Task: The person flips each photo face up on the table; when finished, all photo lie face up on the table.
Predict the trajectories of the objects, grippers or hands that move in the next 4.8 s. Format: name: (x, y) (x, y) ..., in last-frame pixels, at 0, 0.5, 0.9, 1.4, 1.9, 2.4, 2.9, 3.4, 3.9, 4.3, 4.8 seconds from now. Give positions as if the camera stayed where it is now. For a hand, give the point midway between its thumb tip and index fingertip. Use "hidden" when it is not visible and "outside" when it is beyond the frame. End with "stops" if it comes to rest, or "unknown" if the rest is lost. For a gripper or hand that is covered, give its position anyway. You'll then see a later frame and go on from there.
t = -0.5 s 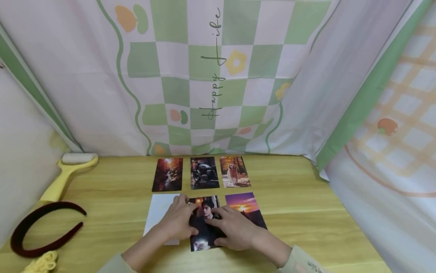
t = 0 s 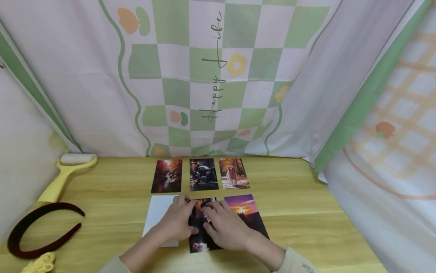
left hand: (208, 216) (178, 217) (163, 225) (161, 227) (162, 228) (162, 229) (162, 229) (168, 224) (171, 209) (167, 204) (161, 210)
right hand: (211, 217) (184, 210) (187, 210) (192, 209) (193, 210) (195, 209) (191, 208) (181, 208) (172, 208) (165, 212) (160, 238)

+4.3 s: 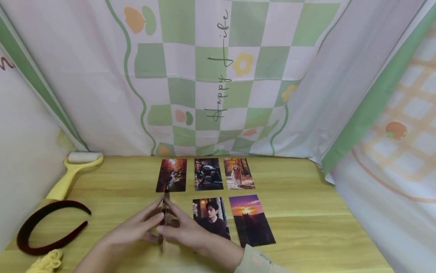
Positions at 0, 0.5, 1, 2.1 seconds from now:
left hand: (172, 204) (165, 209) (158, 213) (167, 222)
right hand: (170, 212) (165, 237) (173, 248) (181, 248)

